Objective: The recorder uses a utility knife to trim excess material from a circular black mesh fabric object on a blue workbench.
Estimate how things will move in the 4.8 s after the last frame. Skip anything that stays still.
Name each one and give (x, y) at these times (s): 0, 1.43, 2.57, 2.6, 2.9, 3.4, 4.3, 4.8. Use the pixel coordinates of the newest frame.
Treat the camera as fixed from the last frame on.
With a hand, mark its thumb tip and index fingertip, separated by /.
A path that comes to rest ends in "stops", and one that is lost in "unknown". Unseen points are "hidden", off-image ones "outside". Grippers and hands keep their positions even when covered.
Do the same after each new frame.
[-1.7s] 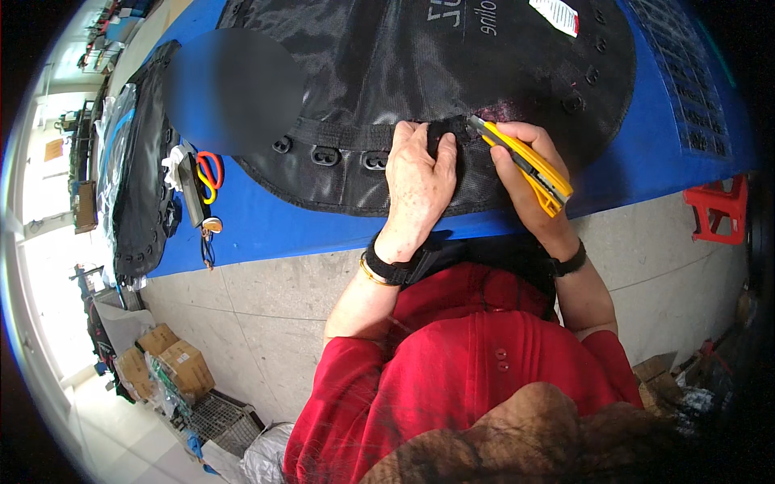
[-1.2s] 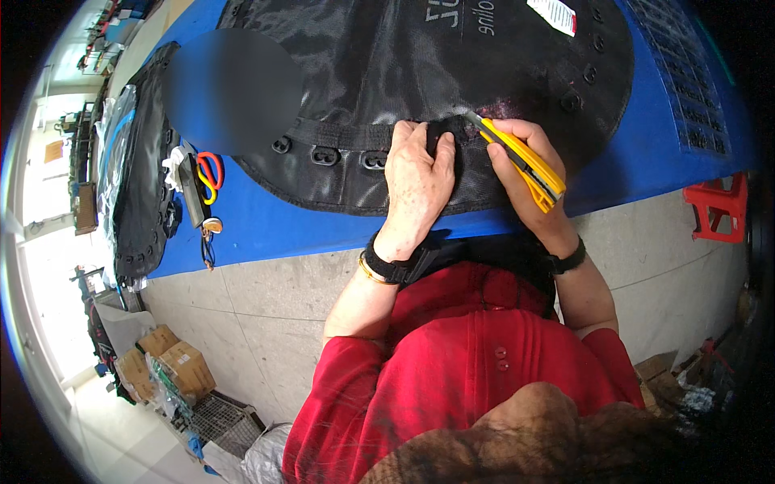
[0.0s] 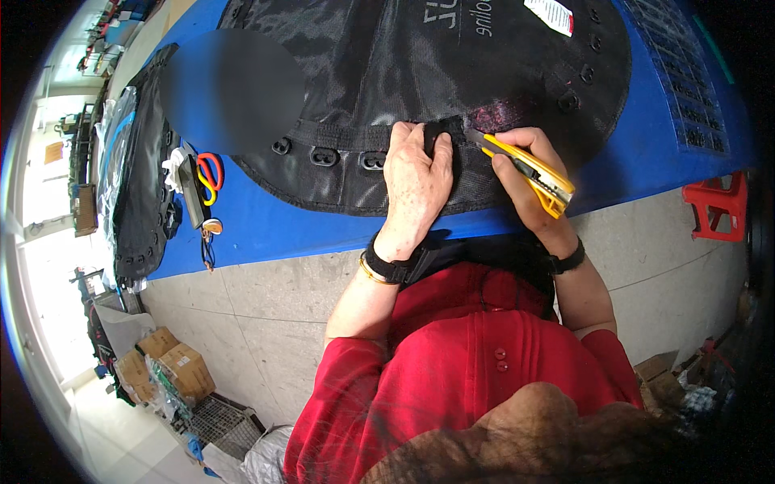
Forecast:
yellow utility knife: (528, 172) (529, 177) (522, 152) (522, 152) (522, 158) (528, 161) (543, 145) (537, 147)
left hand: (444, 137)/(430, 135) (440, 135)/(430, 138) (448, 126)/(434, 123) (448, 125)/(434, 123) (448, 126)/(434, 124) (441, 125)/(428, 122) (509, 450)/(565, 431) (421, 313)/(443, 282)
right hand: (499, 159)/(502, 144) (498, 163)/(500, 152) (497, 140)/(498, 120) (496, 140)/(498, 120) (493, 145)/(496, 126) (499, 145)/(501, 129) (513, 130)/(516, 111) (511, 136)/(513, 118)

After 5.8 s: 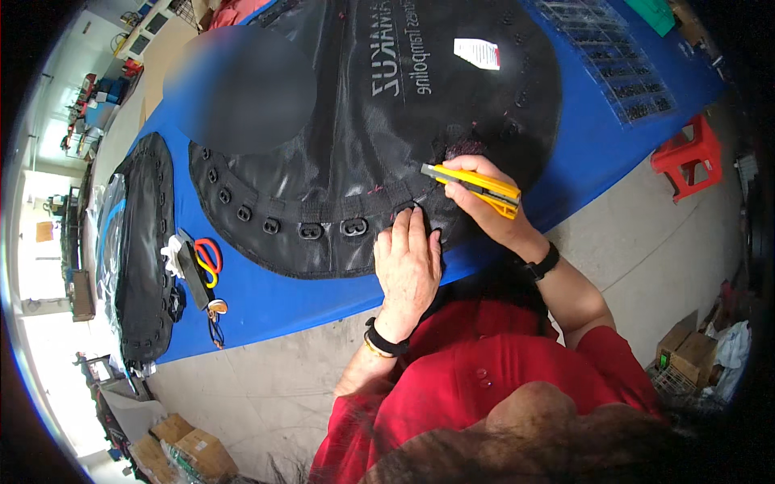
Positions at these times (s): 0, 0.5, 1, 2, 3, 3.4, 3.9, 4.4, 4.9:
yellow utility knife: (476, 188) (476, 197) (471, 219) (464, 180) (449, 202) (440, 200) (435, 203) (441, 201) (450, 199)
left hand: (434, 235)/(416, 209) (432, 235)/(410, 216) (424, 254)/(410, 233) (424, 256)/(412, 234) (429, 256)/(413, 233) (422, 256)/(407, 232) stops
right hand: (453, 188)/(449, 170) (455, 201)/(451, 182) (449, 232)/(437, 211) (445, 199)/(427, 181) (428, 220)/(418, 198) (418, 221)/(411, 205) (414, 224)/(408, 209) (421, 219)/(415, 210) (432, 216)/(423, 206)

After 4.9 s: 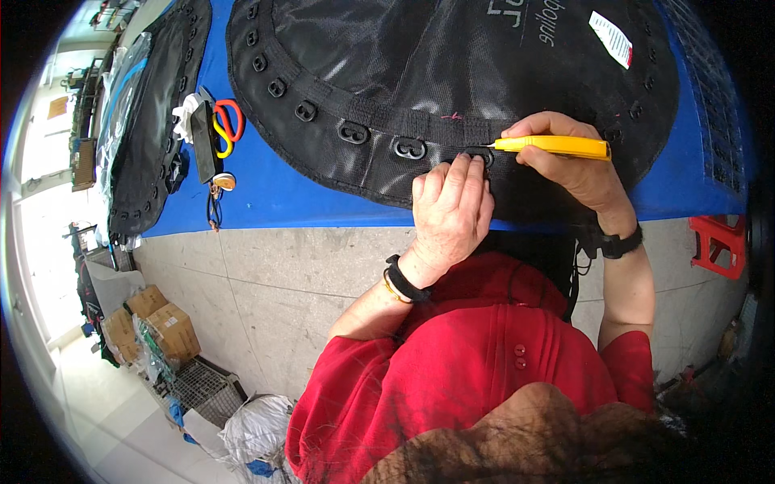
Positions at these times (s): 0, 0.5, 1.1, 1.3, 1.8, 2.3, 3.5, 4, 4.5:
yellow utility knife: (550, 146) (555, 162) (544, 189) (538, 193) (544, 183) (554, 164) (538, 149) stops
left hand: (482, 188)/(480, 158) (476, 184)/(474, 157) (469, 181)/(469, 152) (461, 186)/(461, 157) (468, 187)/(472, 158) (479, 195)/(481, 163) stops
right hand: (525, 154)/(516, 138) (523, 164)/(522, 152) (518, 190)/(524, 164) (514, 198)/(518, 169) (520, 180)/(519, 157) (531, 168)/(522, 142) (509, 153)/(503, 138) stops

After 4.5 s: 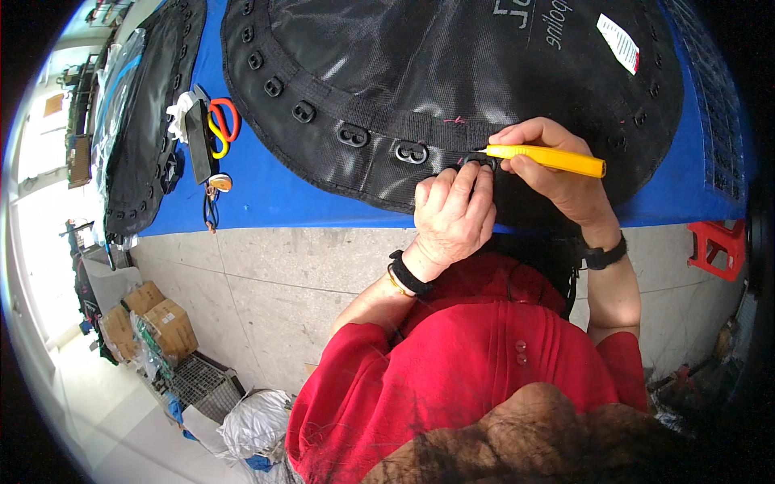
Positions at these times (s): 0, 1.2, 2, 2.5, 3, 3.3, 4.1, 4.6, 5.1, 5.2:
yellow utility knife: (545, 159) (565, 165) (538, 157) (547, 156) (556, 161) (559, 163) (546, 157) stops
right hand: (515, 160)/(509, 145) (539, 162)/(530, 149) (509, 158)/(501, 144) (517, 157)/(510, 144) (526, 158)/(519, 145) (532, 159)/(524, 146) (517, 156)/(506, 142) stops

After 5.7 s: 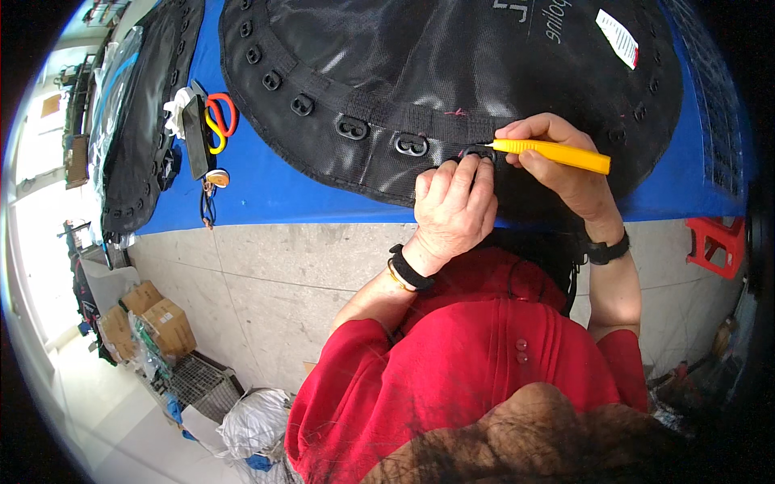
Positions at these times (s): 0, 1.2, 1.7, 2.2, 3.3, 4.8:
yellow utility knife: (551, 154) (568, 158) (545, 149) (547, 152) (567, 157) (562, 156)
right hand: (523, 153)/(515, 138) (544, 153)/(532, 139) (517, 149)/(506, 136) (520, 151)/(511, 137) (543, 154)/(532, 138) (535, 153)/(526, 138)

